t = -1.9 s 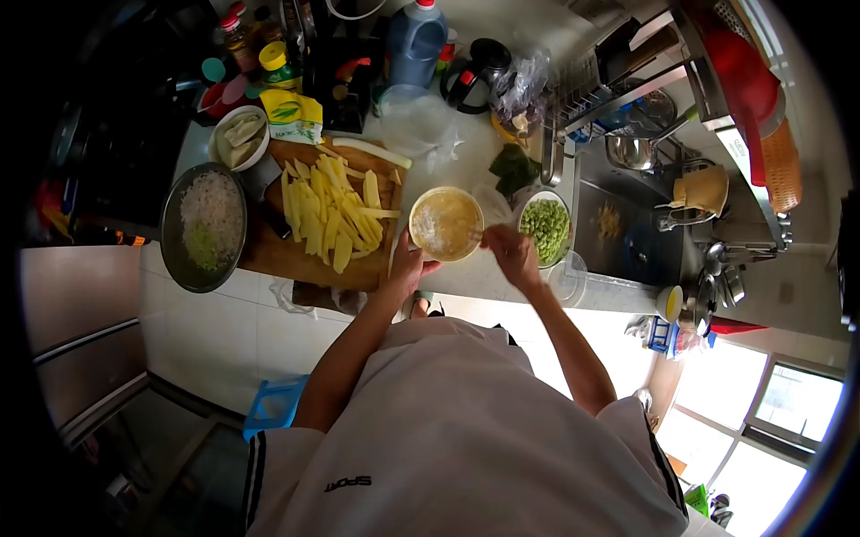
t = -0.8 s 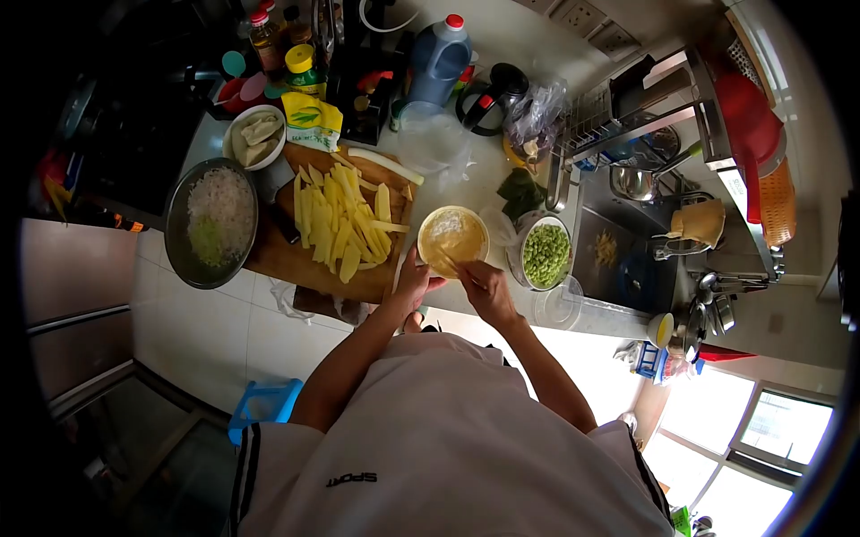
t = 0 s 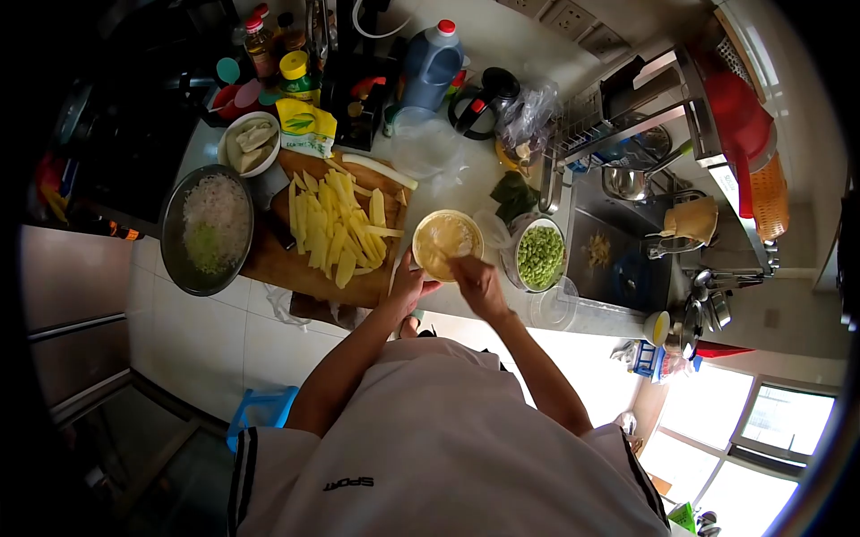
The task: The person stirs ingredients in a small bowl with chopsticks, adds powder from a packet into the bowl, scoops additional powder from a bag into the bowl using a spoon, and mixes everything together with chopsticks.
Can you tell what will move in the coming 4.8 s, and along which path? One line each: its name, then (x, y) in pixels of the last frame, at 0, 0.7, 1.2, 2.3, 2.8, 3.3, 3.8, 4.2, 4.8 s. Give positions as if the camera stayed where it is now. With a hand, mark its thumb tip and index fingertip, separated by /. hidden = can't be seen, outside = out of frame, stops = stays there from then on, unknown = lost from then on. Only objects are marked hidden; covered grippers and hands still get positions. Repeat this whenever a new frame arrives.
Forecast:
wooden chopsticks: (451, 262) (472, 267) (476, 251) (489, 255) (485, 251) (487, 260) (479, 263) stops
right hand: (461, 266)/(460, 262) (471, 266)/(472, 264) (468, 254)/(468, 252) (497, 235)/(494, 245) (501, 227)/(496, 240) (511, 244)/(503, 253) (499, 253)/(489, 257) (498, 259)/(490, 252) (477, 264)/(477, 257)

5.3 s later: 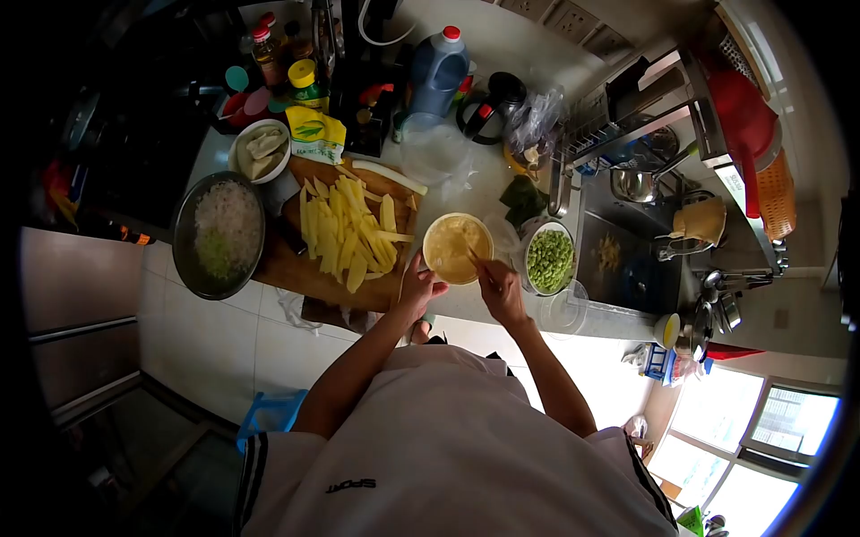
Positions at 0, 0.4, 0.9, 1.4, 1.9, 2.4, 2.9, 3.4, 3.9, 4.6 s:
wooden chopsticks: (481, 266) (466, 265) (470, 257) (467, 255) (467, 255) (466, 252) (466, 251) (485, 273) (506, 252) (504, 231)
right hand: (482, 271)/(480, 264) (467, 269)/(465, 265) (468, 260)/(467, 255) (473, 262)/(469, 257) (468, 265)/(468, 259) (471, 258)/(468, 257) (467, 241)/(462, 244) (496, 259)/(486, 264) (521, 233)/(518, 243) (510, 215)/(510, 220)

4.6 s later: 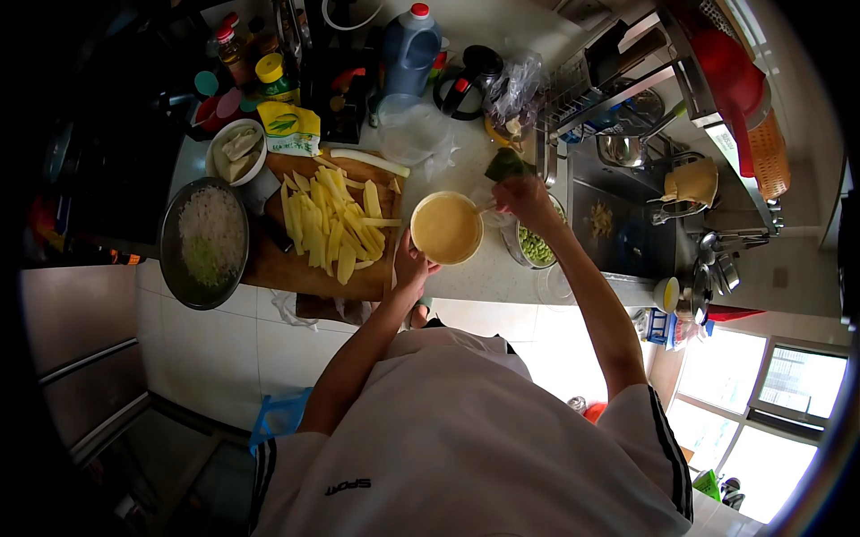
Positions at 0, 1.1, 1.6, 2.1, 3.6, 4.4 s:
wooden chopsticks: (492, 205) (484, 194) (492, 240) (487, 246) (455, 239) (443, 264)
left hand: (427, 248)/(413, 227) (429, 247)/(412, 227) (427, 249)/(414, 229) (427, 249)/(413, 230) (424, 267)/(418, 245) (427, 266)/(415, 244)
right hand: (497, 189)/(497, 194) (494, 165)/(494, 178) (496, 243)/(490, 237) (502, 253)/(493, 245) (455, 254)/(453, 251) (446, 276)/(444, 275)

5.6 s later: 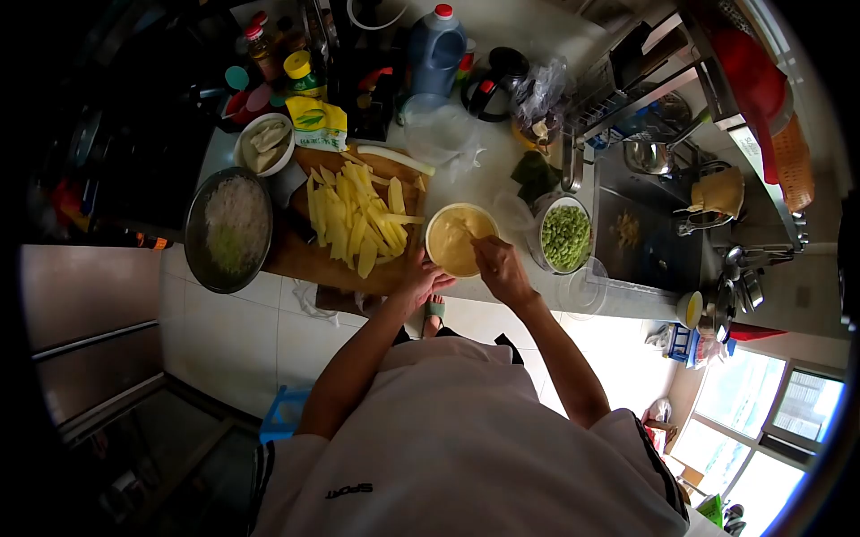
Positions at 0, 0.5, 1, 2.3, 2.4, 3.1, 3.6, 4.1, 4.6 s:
wooden chopsticks: (476, 240) (478, 253) (464, 255) (481, 237) (459, 252) (462, 248) (463, 243) (516, 253) (504, 251)
right hand: (476, 262)/(475, 259) (472, 259)/(471, 256) (468, 256)/(466, 249) (482, 239)/(482, 234) (467, 247)/(467, 247) (465, 243)/(464, 244) (464, 240)/(461, 244) (531, 250)/(522, 246) (526, 248)/(512, 247)

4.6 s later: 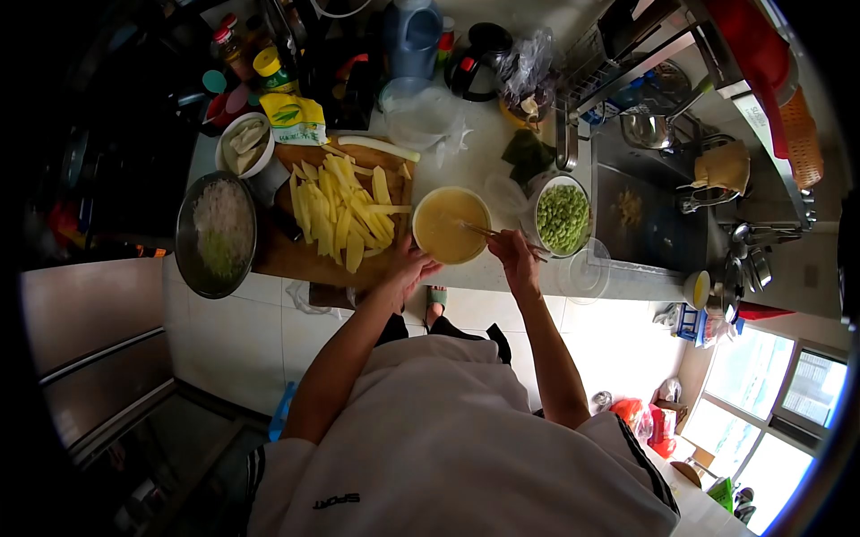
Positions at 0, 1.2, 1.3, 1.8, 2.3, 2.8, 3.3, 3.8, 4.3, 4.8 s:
wooden chopsticks: (496, 236) (498, 230) (499, 231) (508, 250) (489, 248) (482, 258) (482, 259) (485, 253) (478, 264) (479, 244)
right hand: (519, 233)/(504, 233) (533, 233)/(519, 233) (522, 233)/(510, 231) (530, 247)/(518, 248) (515, 243)/(501, 245) (504, 249)/(490, 257) (504, 250)/(491, 256) (500, 248)/(489, 250) (490, 257)/(481, 260) (482, 247)/(476, 237)

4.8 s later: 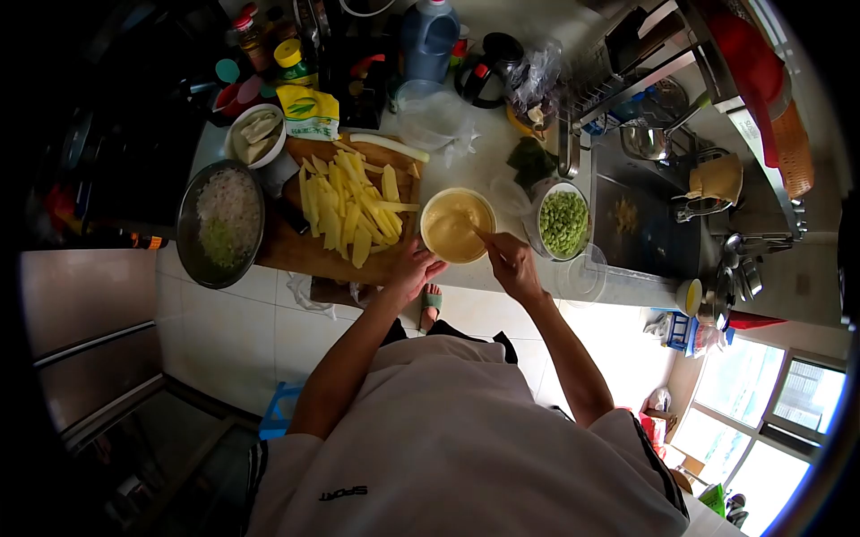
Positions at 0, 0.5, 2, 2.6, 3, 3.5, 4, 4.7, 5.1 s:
wooden chopsticks: (488, 242) (480, 238) (473, 259) (509, 244) (509, 262) (509, 250) (517, 266) (523, 271) (526, 271)
yellow corn starch packet: (309, 113) (309, 113) (311, 115) (316, 133) (333, 160) (375, 185) (434, 210) (499, 224) (494, 222)
left hand: (436, 252)/(428, 235) (437, 252)/(432, 237) (301, 135)/(304, 135) (298, 145)/(304, 138) (322, 178)/(332, 169) (343, 208)/(348, 193) (393, 223)/(387, 208) (466, 227)/(463, 212) (462, 222)/(457, 214)
right hand: (491, 245)/(485, 236) (482, 242)/(480, 238) (473, 260)/(469, 251) (522, 242)/(510, 238) (518, 260)/(507, 252) (532, 251)/(516, 249) (525, 263)/(513, 260) (526, 268)/(519, 265) (529, 266)/(521, 263)

